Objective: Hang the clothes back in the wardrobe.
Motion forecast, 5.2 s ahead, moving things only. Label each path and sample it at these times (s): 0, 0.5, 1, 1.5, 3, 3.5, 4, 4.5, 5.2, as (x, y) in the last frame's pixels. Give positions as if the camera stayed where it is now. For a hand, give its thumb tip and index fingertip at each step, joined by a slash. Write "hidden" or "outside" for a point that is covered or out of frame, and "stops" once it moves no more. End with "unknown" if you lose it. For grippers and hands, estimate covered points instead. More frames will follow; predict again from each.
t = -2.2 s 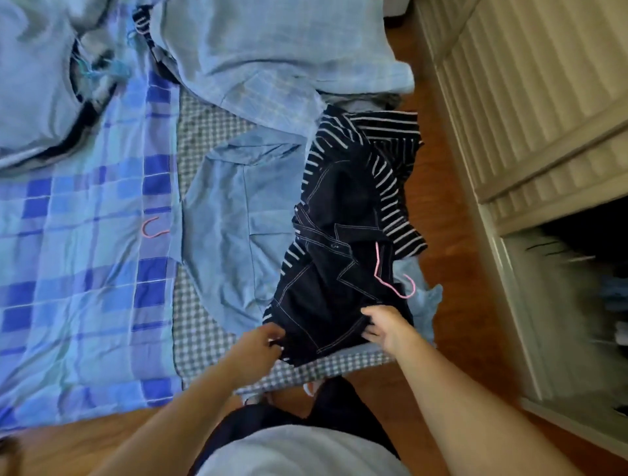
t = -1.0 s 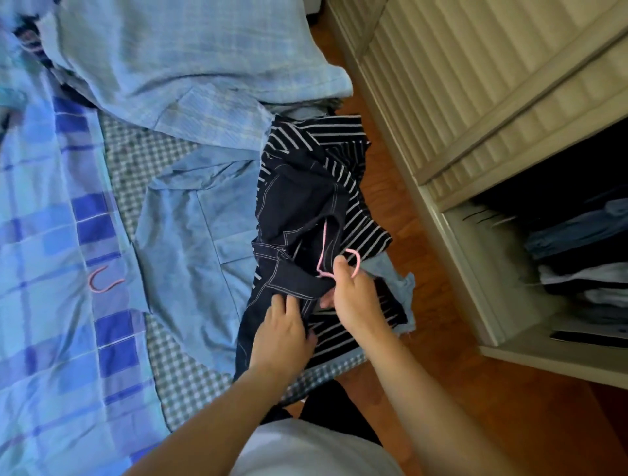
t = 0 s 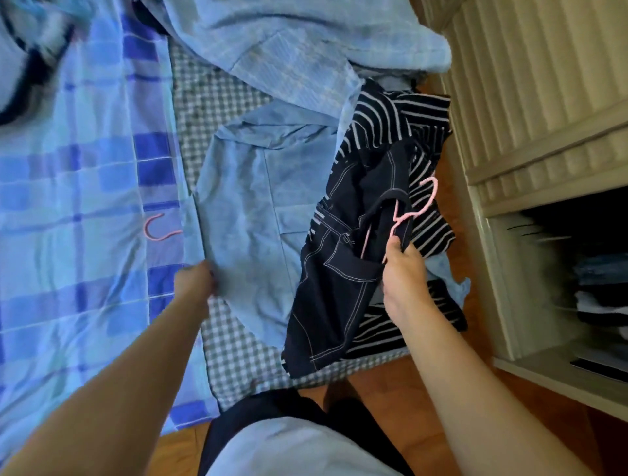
black striped shirt on pink hanger: (358, 231) (390, 245) outside hidden hidden hidden hidden hidden hidden
blue denim shirt on pink hanger: (260, 221) (316, 190) outside outside hidden hidden hidden hidden hidden
left hand: (215, 273)/(211, 276) (323, 267)/(326, 248) unknown
right hand: (392, 237)/(383, 232) (455, 232)/(449, 225) unknown

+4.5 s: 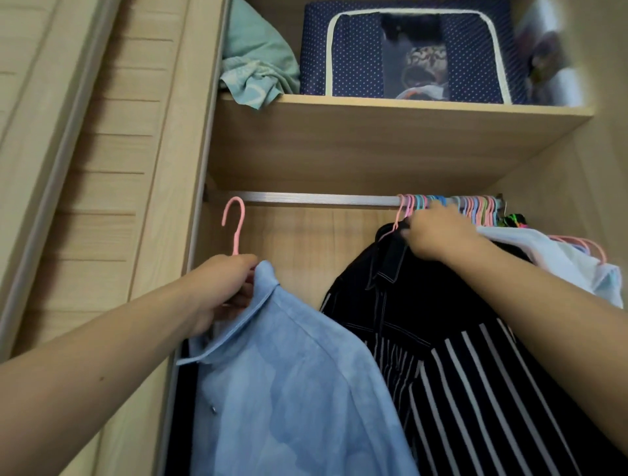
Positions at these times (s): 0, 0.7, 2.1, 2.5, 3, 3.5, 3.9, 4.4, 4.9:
black striped shirt on pink hanger: (456, 363) (496, 287) (496, 287) (496, 287) (496, 287) (496, 287) (496, 287) hidden hidden
blue denim shirt on pink hanger: (294, 402) (328, 423) (379, 369) (379, 364) (381, 375) (400, 389) (427, 428) (427, 428) hidden
left hand: (265, 265)/(260, 277) (250, 297)/(235, 302) (185, 315)/(192, 295) (184, 312)/(190, 295) (184, 311)/(190, 295) (179, 345)/(188, 317) (238, 420)/(237, 376) unknown
right hand: (405, 230)/(415, 231) (381, 303)/(384, 309) (433, 236)/(436, 235) (380, 260)/(381, 257) (389, 300)/(380, 283) (431, 287)/(428, 274) (405, 319)/(395, 309) unknown

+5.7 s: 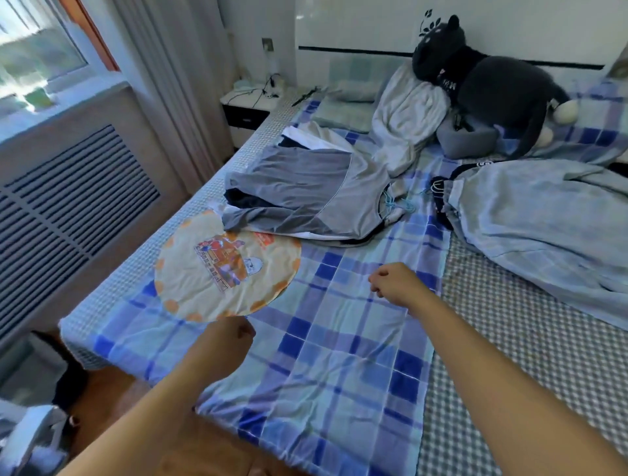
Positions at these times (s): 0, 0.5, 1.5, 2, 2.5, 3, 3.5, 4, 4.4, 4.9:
gray two-tone shirt on lilac hanger: (309, 191) (309, 191) (311, 202) (315, 215) (390, 318) (432, 350) (425, 347) (412, 324) (389, 327) (405, 332)
white lettered sweatshirt on blue hanger: (314, 137) (314, 137) (331, 265) (333, 161) (403, 227) (464, 256) (468, 256) (468, 256) (505, 394) (514, 394)
black sweatshirt on blue hanger: (240, 198) (240, 198) (261, 208) (247, 210) (307, 339) (356, 375) (358, 370) stops
black hoodie with Warnings print: (289, 143) (289, 143) (308, 158) (317, 165) (378, 227) (399, 242) (391, 241) stops
light gray hoodie on blue hanger: (394, 194) (394, 194) (392, 212) (333, 146) (582, 415) outside outside stops
left hand: (243, 331)/(253, 337) (272, 261)/(281, 250) (299, 252)/(299, 237) (273, 256)/(274, 244) (310, 317)/(320, 298) (431, 442)/(436, 412) (429, 436)/(432, 414) (498, 409)/(500, 418) (438, 389)/(433, 379) (475, 390)/(487, 356)
right hand: (374, 278)/(371, 289) (352, 278)/(348, 279) (360, 221)/(359, 223) (359, 237)/(368, 234) (509, 406)/(525, 405) outside outside (494, 433)/(484, 418) outside outside/(583, 462)

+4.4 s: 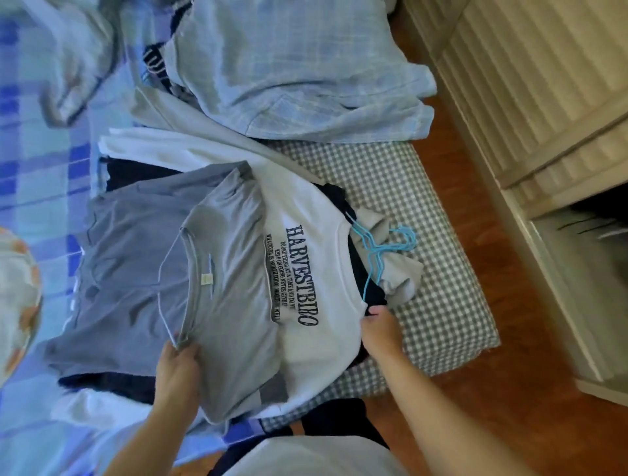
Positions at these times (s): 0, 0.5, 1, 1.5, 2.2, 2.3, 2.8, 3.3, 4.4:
gray two-tone shirt on lilac hanger: (172, 285) (163, 294) (33, 359) outside hidden hidden hidden hidden hidden
white lettered sweatshirt on blue hanger: (299, 275) (304, 271) (224, 294) (235, 171) hidden hidden hidden outside outside
left hand: (194, 351)/(195, 336) (200, 347)/(198, 300) (164, 354)/(187, 327) (49, 335)/(43, 283) unknown
right hand: (367, 320)/(364, 318) (354, 316)/(349, 307) (168, 400)/(148, 370) (243, 378)/(209, 391) unknown

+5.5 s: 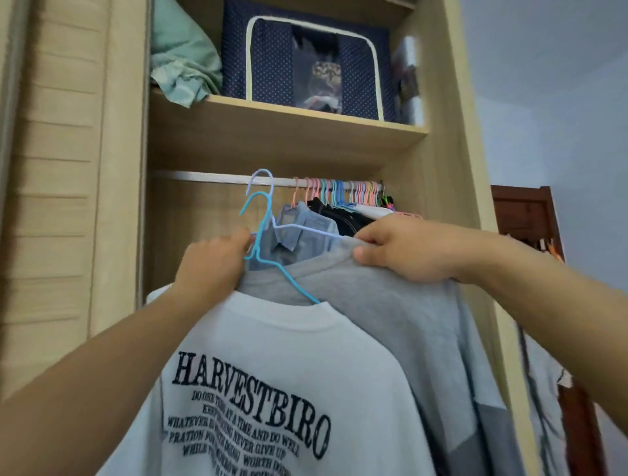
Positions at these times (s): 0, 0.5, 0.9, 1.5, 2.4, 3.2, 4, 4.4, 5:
gray two-tone shirt on lilac hanger: (432, 343) (317, 320) (287, 270) (283, 279) (315, 282) (334, 280) stops
white lettered sweatshirt on blue hanger: (265, 412) (220, 381) (219, 333) (217, 340) (229, 343) (239, 346) (289, 303) (302, 302) (304, 349)
left hand: (240, 247)/(239, 244) (181, 273)/(168, 266) (174, 255)/(162, 230) (174, 255)/(155, 222) (167, 238)/(148, 226) (186, 249)/(152, 227) (160, 240)/(146, 229) (160, 241)/(148, 231) (156, 336)/(150, 315)
right hand: (351, 252)/(367, 266) (324, 209)/(329, 215) (302, 194)/(307, 192) (276, 222)/(278, 208) (302, 222)/(307, 216) (265, 261)/(276, 270) (310, 215)/(316, 210) (329, 217)/(331, 216) (285, 290)/(290, 297)

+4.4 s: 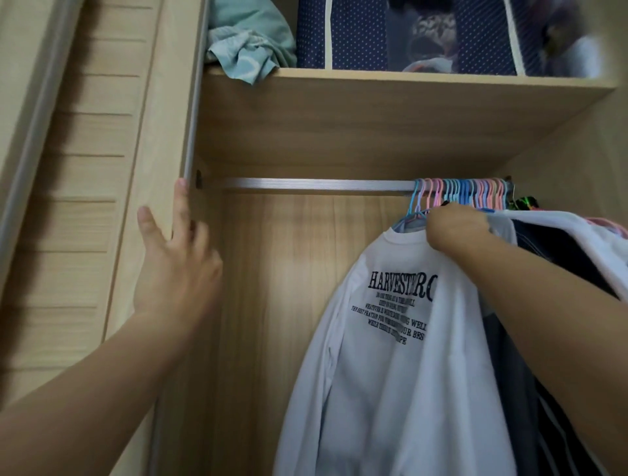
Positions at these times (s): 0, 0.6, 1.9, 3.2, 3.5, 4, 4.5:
white lettered sweatshirt on blue hanger: (397, 348) (411, 436) stops
left hand: (208, 260)/(197, 246) (189, 406)/(188, 367) unknown
right hand: (442, 227)/(443, 225) (384, 343)/(394, 356) unknown

